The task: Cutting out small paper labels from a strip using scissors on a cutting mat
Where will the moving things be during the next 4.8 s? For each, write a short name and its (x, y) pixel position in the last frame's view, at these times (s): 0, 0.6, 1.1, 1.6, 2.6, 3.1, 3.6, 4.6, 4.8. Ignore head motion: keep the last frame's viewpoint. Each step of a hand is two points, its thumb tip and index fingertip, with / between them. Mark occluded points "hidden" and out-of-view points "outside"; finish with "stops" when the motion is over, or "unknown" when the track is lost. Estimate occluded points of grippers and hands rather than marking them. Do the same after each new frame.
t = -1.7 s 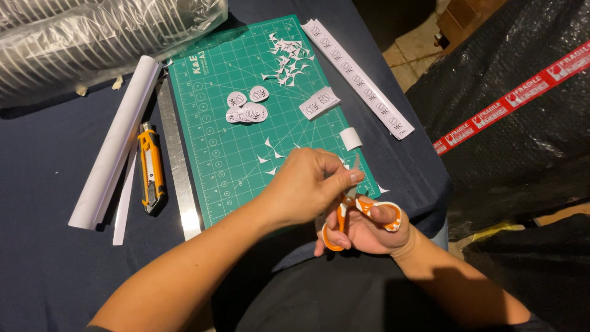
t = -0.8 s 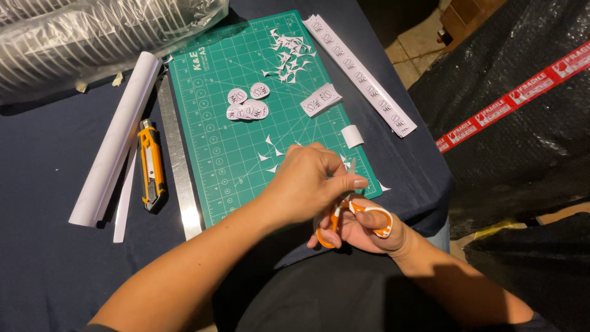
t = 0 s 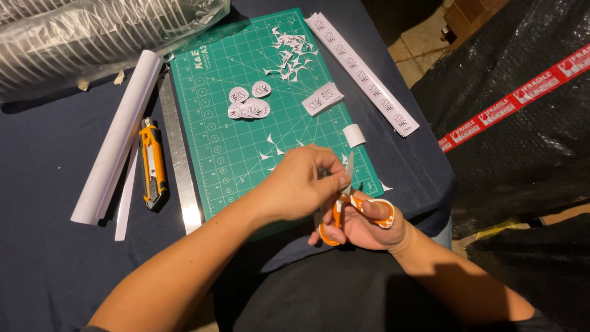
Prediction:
orange and white scissors: (346, 197) (360, 178) (349, 196) (344, 222) (333, 191) stops
left hand: (347, 184)/(342, 188) (334, 167)/(317, 140) (347, 197)/(343, 206) (340, 211)/(333, 237) (332, 190)/(333, 212) (329, 190)/(330, 211) (328, 188)/(329, 211) (325, 188)/(325, 210) (332, 187)/(329, 209)
right hand: (369, 202)/(324, 218) (377, 193)/(334, 182) (352, 238)/(358, 210) (354, 265)/(348, 249) (336, 172)/(336, 177) (334, 172)/(332, 176) (332, 175)/(332, 179) (336, 170)/(333, 170) (334, 169)/(333, 172)

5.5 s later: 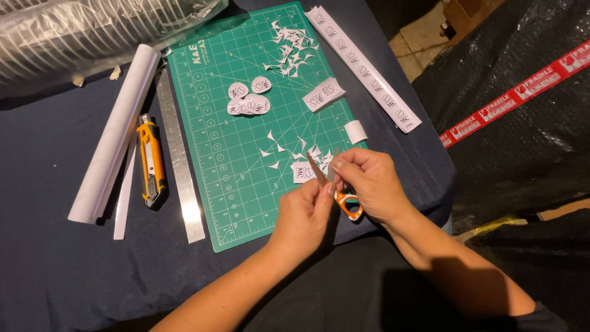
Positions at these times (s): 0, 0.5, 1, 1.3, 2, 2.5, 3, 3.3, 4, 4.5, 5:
orange and white scissors: (332, 187) (334, 192) (340, 197) (337, 195) stops
left hand: (330, 184)/(328, 207) (333, 190)/(328, 213) (339, 198)/(328, 217) (336, 194)/(327, 214) (334, 189)/(330, 214) (334, 193)/(333, 214) (332, 190)/(329, 210) (332, 192)/(327, 212) stops
right hand: (336, 162)/(333, 168) (344, 174)/(339, 162) (347, 177)/(347, 181) (343, 170)/(340, 174) (476, 79)/(462, 105) (399, 145)/(400, 134) (339, 176)/(339, 182) (332, 183)/(337, 183) (337, 171)/(335, 185) (342, 172)/(338, 184) (335, 162)/(335, 188)

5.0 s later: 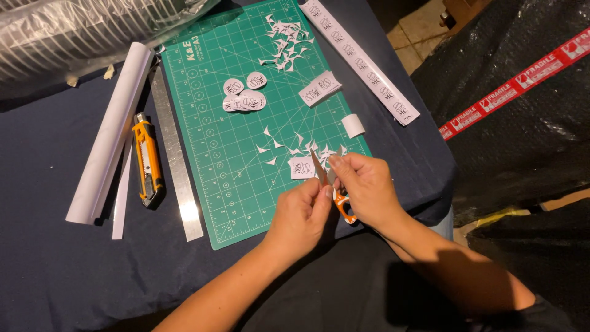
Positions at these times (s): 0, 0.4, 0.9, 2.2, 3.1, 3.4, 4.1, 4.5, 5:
right hand: (332, 156)/(333, 182) (331, 171)/(332, 178) (331, 172)/(330, 179) (335, 161)/(332, 175) (332, 171)/(331, 179) (335, 160)/(333, 180) (346, 170)/(350, 171) (343, 163)/(346, 171) (441, 89)/(427, 118)

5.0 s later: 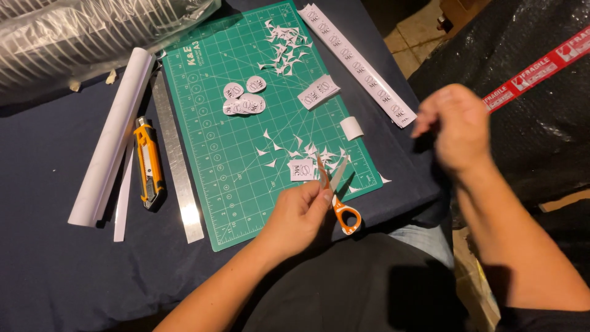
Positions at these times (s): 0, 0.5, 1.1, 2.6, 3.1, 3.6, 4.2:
orange and white scissors: (332, 193) (331, 189) (370, 166) (394, 138) (392, 143) (385, 148) (354, 125)
square white printed paper label: (301, 170) (301, 170) (301, 170) (301, 170) (301, 170) (296, 172) (313, 131)
left hand: (327, 193)/(322, 213) (324, 186)/(321, 206) (360, 160)/(372, 165) unknown
right hand: (437, 92)/(424, 120) (480, 102)/(474, 109) (375, 192)/(366, 184) (381, 158)/(377, 134) (378, 165)/(377, 142) (368, 168)/(370, 139) (327, 141)/(340, 114)

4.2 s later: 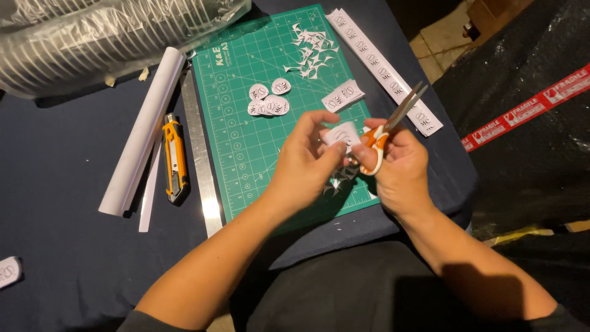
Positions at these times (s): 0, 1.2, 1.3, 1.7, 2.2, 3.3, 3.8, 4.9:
orange and white scissors: (382, 134) (353, 165) (354, 164) (354, 163) (352, 163) (352, 166) (354, 170) (353, 172)
square white printed paper label: (341, 138) (327, 146) (328, 145) (327, 145) (327, 145) (328, 147) (329, 150) (329, 155)
left hand: (342, 149)/(338, 120) (339, 140)/(341, 147) (338, 141)/(342, 147) (337, 140)/(342, 146) (334, 139)/(339, 143) (334, 142)/(336, 151) (336, 145)/(338, 154) (333, 153)/(335, 162)
right hand: (353, 148)/(367, 122) (340, 187)/(339, 172) (340, 186)/(339, 172) (340, 185)/(339, 169) (335, 186)/(336, 165) (338, 187)/(337, 167) (344, 191)/(343, 173) (342, 196)/(340, 178)

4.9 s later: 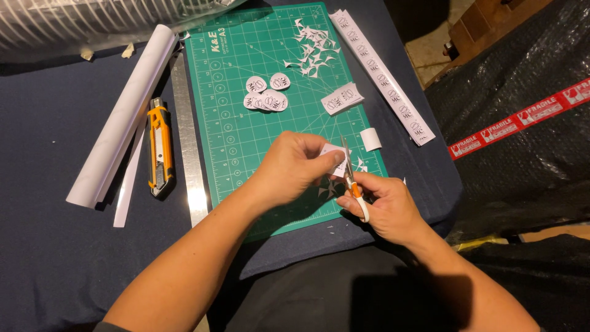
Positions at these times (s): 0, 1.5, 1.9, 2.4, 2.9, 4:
left hand: (337, 158)/(337, 166) (345, 158)/(342, 174) (344, 159)/(342, 174) (341, 171)/(339, 183) (341, 170)/(339, 183) (345, 157)/(348, 166)

